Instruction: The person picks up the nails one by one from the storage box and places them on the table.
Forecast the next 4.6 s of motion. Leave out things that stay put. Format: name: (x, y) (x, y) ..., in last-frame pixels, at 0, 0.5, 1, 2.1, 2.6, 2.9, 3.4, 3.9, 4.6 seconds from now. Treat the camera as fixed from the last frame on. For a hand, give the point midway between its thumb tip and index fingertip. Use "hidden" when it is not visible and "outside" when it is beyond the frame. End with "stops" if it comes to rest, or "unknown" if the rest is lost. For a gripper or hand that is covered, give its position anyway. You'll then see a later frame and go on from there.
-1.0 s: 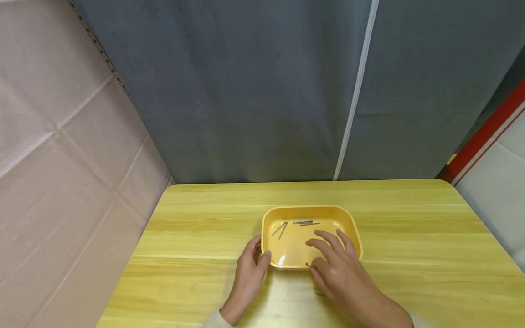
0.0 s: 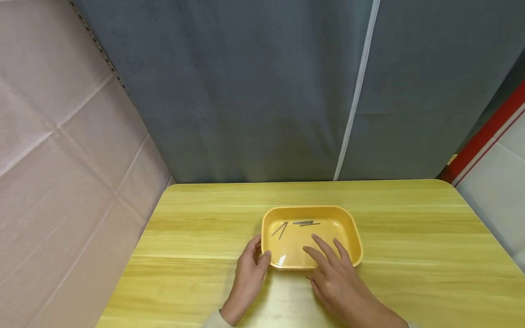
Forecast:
steel nail: (309, 279) (308, 283) (308, 287) (307, 292) (306, 290) (315, 290) stops
right hand: (314, 280) (316, 284) (319, 291) (315, 294) (311, 289) (310, 278) (319, 261) (320, 256) (319, 247)

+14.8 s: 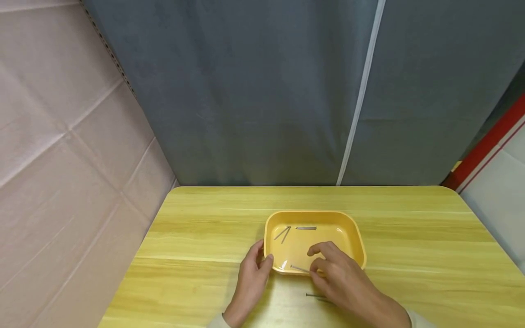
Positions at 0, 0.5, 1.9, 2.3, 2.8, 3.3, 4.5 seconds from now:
steel nail: (302, 269) (300, 272) (299, 286) (297, 295) (298, 300) (298, 303) (301, 310)
right hand: (314, 277) (314, 280) (312, 293) (309, 299) (309, 306) (308, 308) (315, 316)

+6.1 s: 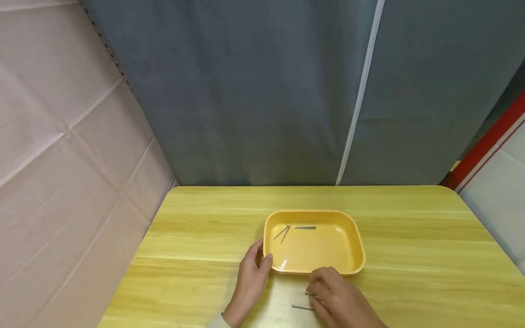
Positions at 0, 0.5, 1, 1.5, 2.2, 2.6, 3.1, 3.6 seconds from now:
right hand: (308, 298) (310, 294) (314, 287) (315, 281) (316, 268) (314, 259) (311, 251) (312, 245)

